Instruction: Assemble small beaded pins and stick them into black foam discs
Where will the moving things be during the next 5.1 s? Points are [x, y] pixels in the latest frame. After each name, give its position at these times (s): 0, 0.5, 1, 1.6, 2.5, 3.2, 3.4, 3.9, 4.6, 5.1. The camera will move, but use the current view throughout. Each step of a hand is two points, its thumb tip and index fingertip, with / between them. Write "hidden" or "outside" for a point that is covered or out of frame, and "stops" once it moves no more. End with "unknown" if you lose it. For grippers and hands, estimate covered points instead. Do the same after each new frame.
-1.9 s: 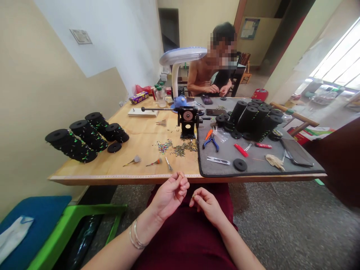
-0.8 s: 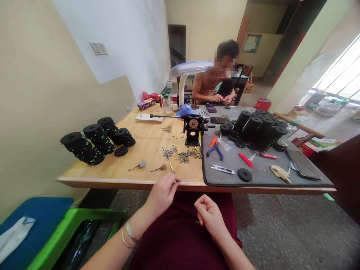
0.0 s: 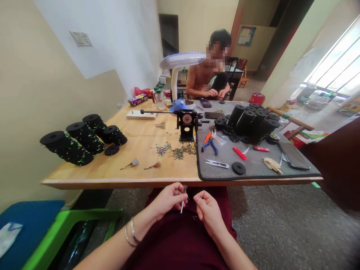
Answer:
white-handled bundle of dark metal pins: [184, 197] [186, 209] [187, 209] [188, 206] [185, 203] stops
left hand: [189, 195]/[184, 194] [192, 204]/[184, 206] [191, 204]/[186, 207] [193, 199]/[189, 200] [191, 196]/[188, 198] [191, 197]/[188, 199] [191, 197]/[189, 199] [191, 201]/[190, 203] [192, 205]/[191, 205] [190, 203]/[190, 207]
right hand: [195, 195]/[197, 201] [189, 197]/[193, 203] [189, 198]/[191, 204] [192, 195]/[194, 200] [189, 200]/[192, 208] [191, 199]/[192, 206] [191, 198]/[193, 206] [193, 195]/[194, 201] [196, 193]/[199, 202] [194, 195]/[197, 203]

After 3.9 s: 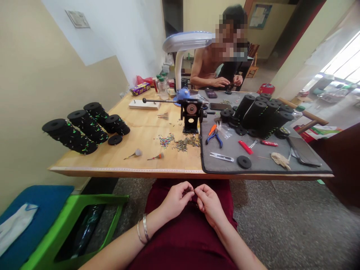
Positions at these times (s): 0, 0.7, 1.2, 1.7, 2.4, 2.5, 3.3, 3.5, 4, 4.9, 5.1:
white-handled bundle of dark metal pins: [187, 194] [187, 195] [186, 194] [184, 190] [179, 194] [180, 193] [183, 189] [187, 192] [190, 198] [190, 202] [190, 202]
left hand: [194, 192]/[193, 195] [195, 196]/[194, 196] [193, 195]/[194, 198] [194, 188]/[192, 190] [191, 193]/[190, 193] [193, 192]/[192, 193] [193, 190]/[192, 192] [192, 188]/[191, 185] [196, 191]/[189, 191] [197, 196]/[191, 195] [196, 195]/[191, 195]
right hand: [196, 187]/[198, 193] [200, 186]/[202, 194] [197, 187]/[200, 194] [195, 197]/[198, 199] [198, 192]/[200, 195] [198, 192]/[199, 195] [191, 192]/[194, 197] [196, 188]/[199, 195] [197, 188]/[199, 193] [195, 189]/[197, 193] [194, 189]/[196, 193]

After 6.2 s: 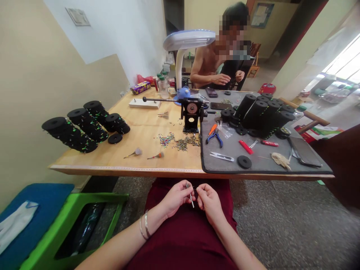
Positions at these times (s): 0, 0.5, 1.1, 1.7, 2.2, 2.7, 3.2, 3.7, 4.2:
white-handled bundle of dark metal pins: [190, 196] [185, 192] [185, 189] [188, 189] [186, 192] [186, 196] [182, 191] [175, 187] [179, 192]
left hand: [195, 187]/[191, 189] [191, 186]/[190, 188] [191, 186]/[191, 188] [192, 190]/[194, 193] [194, 189]/[192, 190] [193, 194]/[192, 195] [193, 188]/[193, 188] [184, 180]/[185, 181] [193, 186]/[189, 191]
right hand: [197, 186]/[199, 192] [195, 188]/[197, 195] [195, 188]/[198, 195] [195, 187]/[196, 191] [201, 185]/[202, 191] [197, 187]/[200, 193] [193, 193]/[196, 197] [197, 194]/[198, 196] [195, 189]/[194, 195]

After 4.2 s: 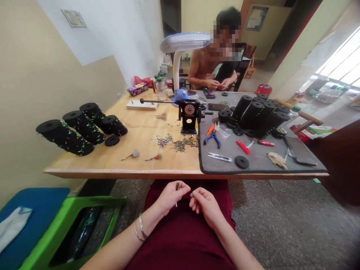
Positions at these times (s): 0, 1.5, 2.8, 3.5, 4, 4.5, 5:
white-handled bundle of dark metal pins: [177, 194] [179, 177] [173, 158] stops
bundle of pins with gray-white tips: [134, 154] [134, 154] [149, 168] [180, 191] [179, 192] [177, 191] [174, 189]
left hand: [191, 187]/[188, 192] [189, 177]/[186, 182] [154, 171]/[154, 168] [186, 198]/[185, 194] [186, 197]/[185, 194] [185, 193]/[183, 195] [183, 189]/[182, 192]
right hand: [194, 190]/[193, 196] [188, 181]/[192, 185] [189, 184]/[191, 189] [186, 188]/[189, 192] [187, 188]/[189, 193] [186, 190]/[189, 194] [187, 191]/[189, 196]

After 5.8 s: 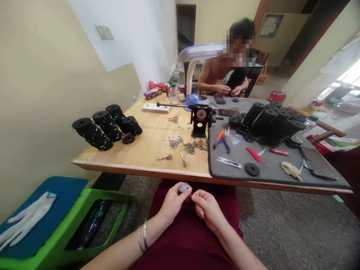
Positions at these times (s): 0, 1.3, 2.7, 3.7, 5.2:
left hand: [192, 189]/[190, 191] [193, 190]/[190, 194] [195, 196]/[192, 198] [196, 195]/[192, 199] [195, 190]/[190, 195]
right hand: [192, 194]/[195, 200] [196, 188]/[197, 192] [195, 189]/[195, 194] stops

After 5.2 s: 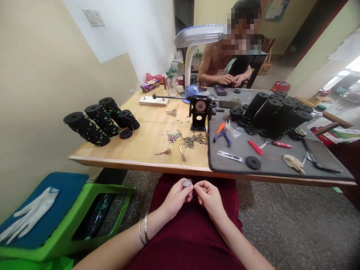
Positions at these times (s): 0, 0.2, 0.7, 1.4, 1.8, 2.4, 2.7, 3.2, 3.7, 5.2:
right hand: [195, 185]/[196, 189] [196, 184]/[198, 189] [191, 189]/[193, 196] [191, 189]/[193, 196] [191, 189]/[193, 196] [192, 189]/[194, 195] [192, 189]/[194, 194] [191, 190]/[193, 196] [192, 187]/[194, 194] [197, 182]/[199, 188]

